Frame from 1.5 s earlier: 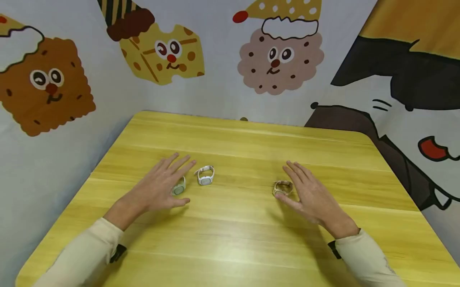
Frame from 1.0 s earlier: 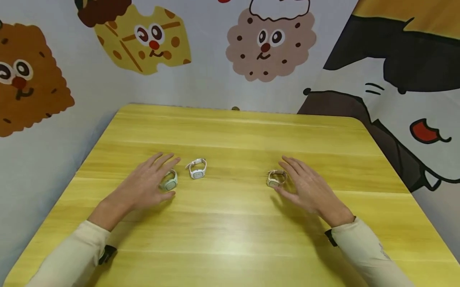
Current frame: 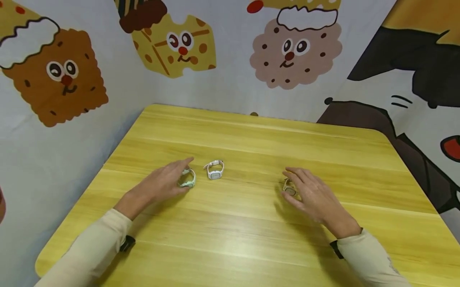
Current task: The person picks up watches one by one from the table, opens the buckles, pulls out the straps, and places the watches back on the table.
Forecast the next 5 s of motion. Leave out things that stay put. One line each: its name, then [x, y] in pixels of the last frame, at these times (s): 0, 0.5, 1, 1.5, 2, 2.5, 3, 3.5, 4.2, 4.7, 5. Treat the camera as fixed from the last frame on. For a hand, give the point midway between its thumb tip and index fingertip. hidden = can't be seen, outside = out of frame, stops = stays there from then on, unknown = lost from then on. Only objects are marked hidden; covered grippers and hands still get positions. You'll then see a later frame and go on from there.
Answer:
mint green watch: [188, 179] [210, 191] [231, 197] [232, 190] [235, 195] [237, 196] [238, 193] [232, 188] [232, 185] [230, 179] [232, 179]
left hand: [192, 174] [214, 184] [237, 190] [236, 191] [240, 196] [239, 197] [239, 193] [233, 188] [240, 188] [237, 182] [239, 181]
right hand: [284, 184] [251, 193] [233, 186] [239, 191] [245, 198] [250, 198] [240, 195] [243, 186] [243, 180] [243, 176] [247, 171]

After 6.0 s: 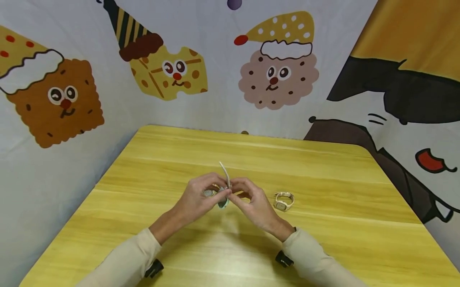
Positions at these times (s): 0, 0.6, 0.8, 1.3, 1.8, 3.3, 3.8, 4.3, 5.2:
mint green watch: [224, 195] [224, 198] [225, 200] [228, 203] [227, 202] [222, 200] [223, 198] [226, 194] [222, 193]
left hand: [230, 192] [229, 198] [227, 200] [229, 199] [228, 197] [215, 190] [213, 184] [214, 176] [216, 181]
right hand: [228, 190] [227, 199] [227, 201] [230, 199] [229, 198] [229, 205] [231, 203] [234, 201] [227, 195]

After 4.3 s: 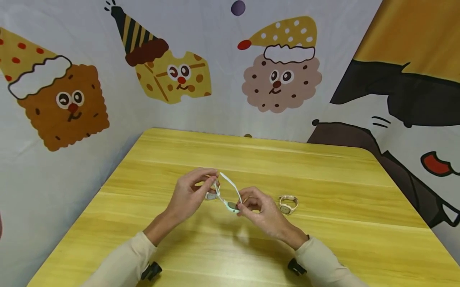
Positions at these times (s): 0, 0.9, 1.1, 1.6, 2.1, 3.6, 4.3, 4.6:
mint green watch: [230, 196] [230, 199] [226, 199] [215, 202] [199, 198] [218, 196] [199, 194] [187, 189]
left hand: [218, 178] [220, 183] [221, 182] [219, 182] [211, 180] [220, 183] [211, 186] [197, 181]
right hand: [238, 203] [231, 197] [230, 198] [223, 200] [215, 199] [222, 195] [215, 201] [227, 201]

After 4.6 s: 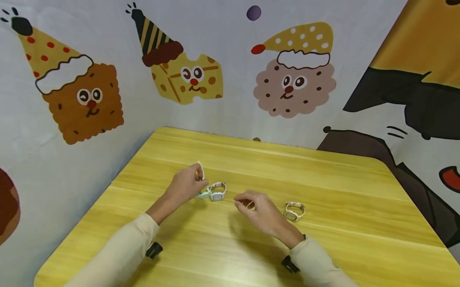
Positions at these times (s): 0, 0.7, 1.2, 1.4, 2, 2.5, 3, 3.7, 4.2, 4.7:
mint green watch: [202, 187] [199, 187] [202, 187] [194, 183] stops
white watch: [217, 191] [217, 191] [217, 191] [217, 191] [217, 191] [221, 189] [221, 190] [228, 187] [231, 187] [236, 194]
left hand: [206, 182] [190, 185] [191, 178] [189, 170] [212, 172] [215, 189] [214, 188] [224, 183] [229, 183] [237, 194]
right hand: [234, 203] [244, 209] [245, 210] [246, 210] [247, 208] [249, 208] [246, 207] [245, 205] [244, 202] [244, 195]

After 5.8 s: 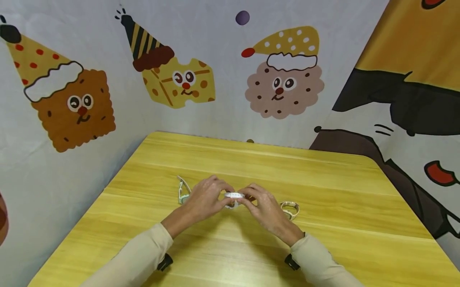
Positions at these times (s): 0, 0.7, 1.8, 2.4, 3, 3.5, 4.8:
left hand: [235, 198] [235, 201] [234, 202] [233, 201] [240, 199] [242, 201] [244, 204]

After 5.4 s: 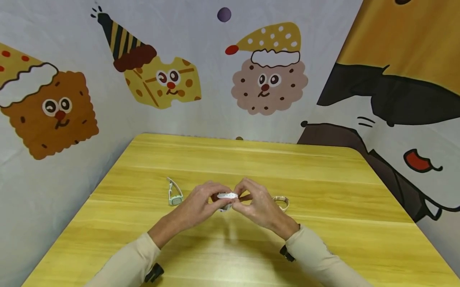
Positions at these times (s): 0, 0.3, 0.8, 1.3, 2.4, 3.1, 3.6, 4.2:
right hand: [235, 201] [237, 200] [231, 197] [231, 198] [239, 188] stops

